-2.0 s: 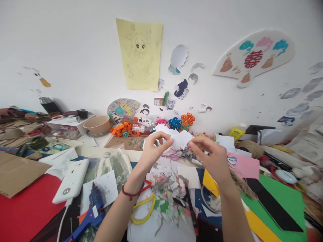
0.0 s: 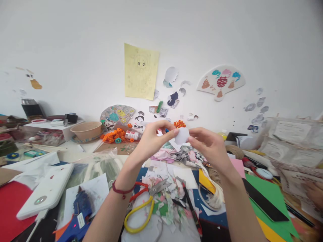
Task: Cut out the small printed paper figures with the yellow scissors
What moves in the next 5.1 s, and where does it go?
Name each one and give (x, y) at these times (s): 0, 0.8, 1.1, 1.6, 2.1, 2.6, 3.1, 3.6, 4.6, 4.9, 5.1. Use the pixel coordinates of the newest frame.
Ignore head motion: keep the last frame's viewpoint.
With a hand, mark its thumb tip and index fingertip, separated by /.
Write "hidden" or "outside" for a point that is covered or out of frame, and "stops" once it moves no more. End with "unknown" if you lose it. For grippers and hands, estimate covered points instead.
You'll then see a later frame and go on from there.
small white printed paper figure: (182, 136) (185, 137) (183, 135) (184, 134) (179, 133) (179, 132) (179, 133) (178, 135) (209, 149) (198, 145) (177, 133)
left hand: (180, 130)/(178, 135) (183, 131)/(179, 136) (179, 126)/(175, 131) (183, 131)/(179, 142) (173, 131)/(172, 136) (172, 129)/(169, 133) (171, 129)/(170, 133) (171, 129)/(169, 134) (203, 163)/(201, 137) (203, 154)/(198, 144) (177, 126)/(176, 132)
right hand: (186, 138)/(186, 135) (185, 141)/(184, 137) (190, 137)/(188, 137) (190, 139)/(186, 137) (182, 142)/(183, 128) (186, 137)/(186, 137) (188, 137)/(188, 137) (186, 140)/(186, 141) (192, 148)/(185, 156) (191, 144)/(175, 151) (181, 139)/(177, 143)

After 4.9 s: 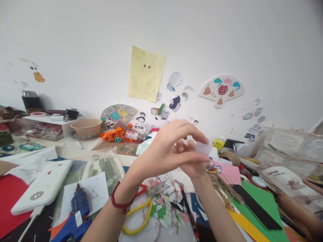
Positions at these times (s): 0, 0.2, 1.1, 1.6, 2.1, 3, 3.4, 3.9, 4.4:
small white printed paper figure: (203, 148) (183, 136) (190, 140) (187, 134) (177, 135) (179, 141) (176, 141) (169, 147) (168, 152)
left hand: (209, 156)/(206, 147) (185, 128)/(183, 134) (188, 142)/(183, 141) (182, 132)/(180, 135) (173, 129)/(171, 134) (174, 132)/(172, 137) (171, 133)/(170, 138) (164, 139)/(162, 146) (166, 141)/(164, 149)
right hand: (195, 147)/(178, 153) (185, 141)/(181, 145) (188, 139)/(187, 136) (193, 139)/(193, 137) (182, 143)/(181, 142) (181, 151)/(181, 144) (187, 144)/(183, 144) (178, 145)/(175, 145) (175, 150)/(175, 153)

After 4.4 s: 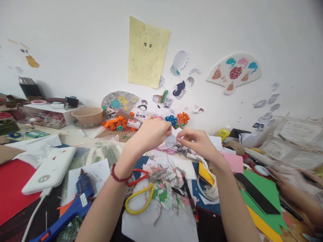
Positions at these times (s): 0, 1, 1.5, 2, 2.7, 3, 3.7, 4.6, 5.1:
small white printed paper figure: (171, 141) (193, 126) (193, 126) (194, 129) (181, 152) (180, 154) (190, 160) (194, 167) (195, 168)
scissors with yellow and red handles: (147, 183) (147, 183) (147, 183) (147, 183) (147, 183) (146, 181) (162, 182) (166, 191) (167, 191)
left hand: (168, 129)/(166, 137) (174, 122)/(172, 127) (186, 125)/(185, 128) (188, 126)/(186, 131) (146, 188)/(141, 182) (141, 187)/(140, 182) (169, 192)/(162, 176) (175, 199)/(166, 187) (175, 197)/(167, 189)
right hand: (177, 139)/(177, 141) (200, 126)/(199, 126) (200, 127)/(199, 128) (199, 131)/(197, 133) (186, 150)/(184, 153) (183, 155)/(180, 156) (190, 164)/(187, 163) (192, 171)/(193, 168) (191, 172)/(193, 170)

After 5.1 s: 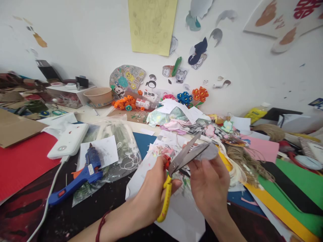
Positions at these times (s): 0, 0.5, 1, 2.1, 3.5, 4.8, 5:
small white printed paper figure: (206, 152) (205, 151) (206, 152) (206, 152) (201, 148) (179, 131) (179, 129)
scissors with yellow and red handles: (171, 171) (171, 172) (171, 172) (171, 172) (153, 152) (155, 155) (156, 157)
left hand: (178, 179)/(170, 170) (178, 178)/(170, 170) (177, 176)/(170, 171) (178, 178)/(170, 175) (158, 155)/(151, 162) (157, 159)/(152, 151) (157, 161)/(151, 157)
right hand: (201, 156)/(203, 153) (200, 156)/(202, 152) (200, 155)/(202, 149) (199, 156)/(202, 150) (203, 152)/(202, 150) (186, 137)/(185, 137) (185, 135)/(185, 137)

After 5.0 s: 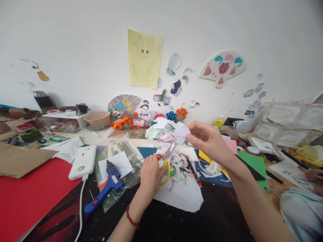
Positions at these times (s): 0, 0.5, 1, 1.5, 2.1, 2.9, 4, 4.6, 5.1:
small white printed paper figure: (182, 134) (180, 136) (181, 141) (182, 138) (177, 120) (172, 142) (179, 146) (179, 147) (177, 148)
scissors with yellow and red handles: (164, 160) (164, 167) stops
left hand: (164, 163)/(159, 162) (165, 167)/(160, 162) (170, 151)/(167, 146) (178, 136)/(176, 137) (172, 118)/(170, 119) (170, 141)/(167, 138) (157, 140)/(154, 139) (148, 144)/(144, 141) (152, 148)/(148, 143)
right hand: (185, 135)/(185, 136) (183, 138)/(184, 138) (186, 144)/(186, 143) (186, 140)/(185, 140) (185, 120)/(182, 120) (177, 142)/(175, 142) (182, 141)/(180, 140) (182, 139)/(181, 138) (180, 141)/(179, 141)

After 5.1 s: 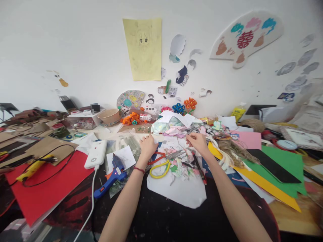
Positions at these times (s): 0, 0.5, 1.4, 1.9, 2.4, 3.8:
small white printed paper figure: (182, 142) (175, 144) (174, 144) (173, 142) (172, 143) (175, 141)
right hand: (185, 135)/(184, 134) (179, 141)/(178, 140) (178, 141)/(178, 140) (176, 139)/(174, 138) (175, 141)/(173, 141) (178, 140)/(177, 139)

